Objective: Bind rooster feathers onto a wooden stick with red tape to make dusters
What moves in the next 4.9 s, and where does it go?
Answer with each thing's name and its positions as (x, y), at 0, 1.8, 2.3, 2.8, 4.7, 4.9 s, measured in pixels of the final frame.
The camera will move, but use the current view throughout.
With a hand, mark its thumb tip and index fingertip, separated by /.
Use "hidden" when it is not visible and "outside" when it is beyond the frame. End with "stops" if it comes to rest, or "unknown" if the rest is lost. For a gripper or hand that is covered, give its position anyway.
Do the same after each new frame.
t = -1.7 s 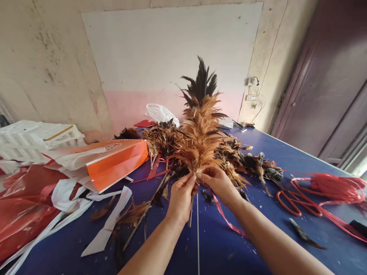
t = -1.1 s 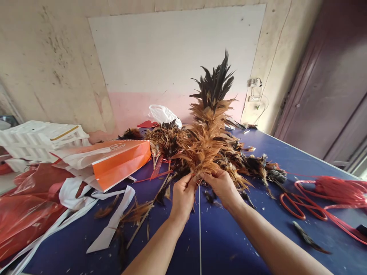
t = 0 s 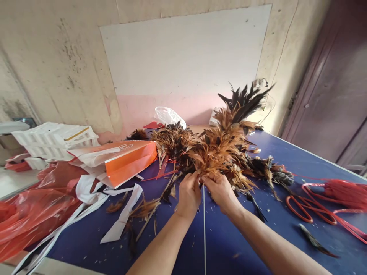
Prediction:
brown and black feather duster on a wooden stick: (222, 137) (206, 152) (183, 125) (173, 118) (181, 135) (183, 136)
red plastic binding tape: hidden (257, 188) (251, 203) (243, 222) (208, 216) (211, 219)
small tuft of brown feathers: hidden hidden hidden hidden (236, 167) (229, 198)
left hand: (196, 179)/(204, 177) (126, 194)/(123, 197) (178, 164)/(177, 163) (171, 169)/(166, 166) (178, 174)/(175, 171) (179, 174)/(176, 171)
right hand: (202, 176)/(203, 186) (291, 174)/(290, 191) unknown

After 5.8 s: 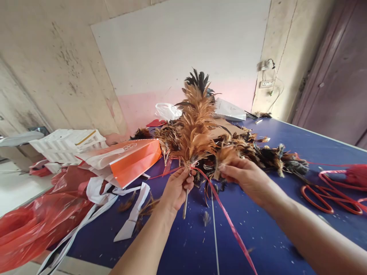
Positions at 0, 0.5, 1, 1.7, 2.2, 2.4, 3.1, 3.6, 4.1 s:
brown and black feather duster on a wooden stick: (196, 126) (202, 126) (203, 125) (202, 124) (204, 125) (201, 124) (235, 133) (235, 140) (263, 182)
red plastic binding tape: (224, 212) (225, 216) (228, 218) (227, 220) (226, 220) (223, 220) (229, 227) (228, 226) (237, 146)
small tuft of brown feathers: (226, 157) (208, 150) (207, 151) (206, 151) (206, 151) (205, 150) hidden hidden hidden
left hand: (190, 170)/(190, 171) (194, 169)/(196, 170) (195, 170)/(198, 170) (195, 170)/(197, 171) (195, 170)/(198, 172) (194, 170)/(197, 170) (198, 178)/(204, 186) (191, 175)/(196, 180) (199, 184)/(205, 182)
right hand: (220, 167)/(222, 172) (202, 165)/(201, 167) (199, 166)/(198, 170) (198, 167)/(197, 169) (197, 167)/(198, 170) (196, 166)/(197, 169) (196, 170)/(201, 184) (194, 184)/(194, 195) (267, 113)/(275, 113)

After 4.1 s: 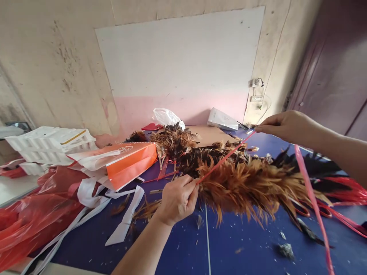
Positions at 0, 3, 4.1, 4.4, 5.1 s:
brown and black feather duster on a wooden stick: (252, 186) (191, 132) (186, 134) stops
red plastic binding tape: (231, 154) (229, 218) (212, 219) (210, 219) (209, 213)
left hand: (196, 187)/(201, 185) (187, 171)/(190, 173) stops
right hand: (256, 126)/(263, 126) (274, 175)/(276, 180) (246, 166)/(242, 162) (238, 178)/(235, 180) (235, 167)/(233, 162)

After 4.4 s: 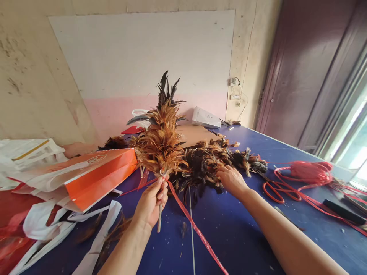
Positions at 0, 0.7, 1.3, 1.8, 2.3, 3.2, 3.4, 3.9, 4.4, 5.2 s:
brown and black feather duster on a wooden stick: (163, 137) (164, 140) (167, 137) (167, 138) (169, 140) (178, 138) (179, 136) (167, 134) (204, 134) (193, 132)
red plastic binding tape: (194, 226) (192, 221) (197, 227) (196, 227) (197, 227) (203, 228) (202, 228) (201, 234) (202, 243) (189, 240)
small tuft of brown feathers: hidden (216, 177) (216, 183) (214, 179) (180, 163) (179, 167) (179, 166) hidden hidden hidden
left hand: (164, 178)/(168, 179) (165, 179)/(170, 179) (166, 179)/(171, 179) (167, 179)/(170, 179) (170, 182)/(172, 183) (174, 182)/(178, 186) (176, 184)/(178, 186) (169, 181)/(171, 185) (176, 190)/(180, 194) (163, 184)/(167, 176)
right hand: (221, 176)/(218, 179) (216, 167)/(215, 161) (226, 182)/(223, 184) (223, 183)/(222, 184) (184, 174)/(185, 177) (175, 181)/(178, 182) (174, 180)/(178, 179) (173, 185)/(174, 193) (175, 187)/(178, 198) (168, 186)/(168, 188)

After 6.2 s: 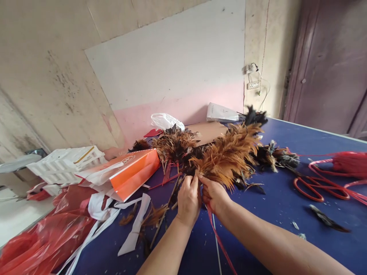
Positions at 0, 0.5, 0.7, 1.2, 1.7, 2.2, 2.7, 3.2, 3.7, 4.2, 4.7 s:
brown and black feather duster on a wooden stick: (229, 153) (207, 125) (208, 127) (197, 139) (195, 143) (190, 139) (188, 138) (191, 139) (191, 138) (192, 136) (194, 135)
red plastic binding tape: (213, 225) (224, 224) (226, 223) (212, 231) (223, 226) (222, 215) (215, 216) (215, 221) stops
small tuft of brown feathers: hidden hidden hidden hidden hidden hidden (233, 161) (205, 165) (195, 162) (193, 165) (193, 165)
left hand: (197, 185)/(200, 174) (198, 180)/(198, 188) (198, 180)/(198, 188) (193, 178)/(193, 188) (193, 177)/(194, 180) (191, 176)/(194, 176) (190, 175)/(192, 175) (190, 176)/(193, 179) (191, 177)/(193, 182) stops
right hand: (199, 174)/(209, 185) (193, 175)/(195, 175) (194, 175)/(198, 177) (196, 181)/(198, 179) (203, 180)/(201, 179) (245, 154)/(239, 153) (238, 156)/(236, 157) (205, 169)/(207, 170) (194, 171)/(195, 174) (190, 178)/(195, 181) (193, 175)/(196, 180)

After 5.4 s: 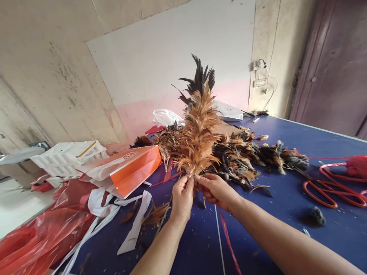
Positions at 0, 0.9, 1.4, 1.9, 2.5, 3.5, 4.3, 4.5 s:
brown and black feather duster on a wooden stick: (198, 128) (227, 128) (214, 105) (221, 102) (196, 120) (196, 128) (193, 129) (195, 132)
red plastic binding tape: (225, 228) (225, 234) (226, 232) (221, 230) (222, 231) (224, 230) (217, 224) (219, 226)
left hand: (196, 176)/(198, 180) (202, 185)/(208, 186) (194, 177)/(198, 171) (196, 180)/(197, 172) (200, 177)/(203, 172) (196, 176)/(198, 177) stops
right hand: (195, 175)/(200, 182) (199, 180)/(206, 189) (198, 179)/(197, 184) (198, 173)/(197, 179) (198, 172)/(199, 180) (197, 175)/(198, 187) (233, 160)/(235, 165) (248, 164)/(249, 164)

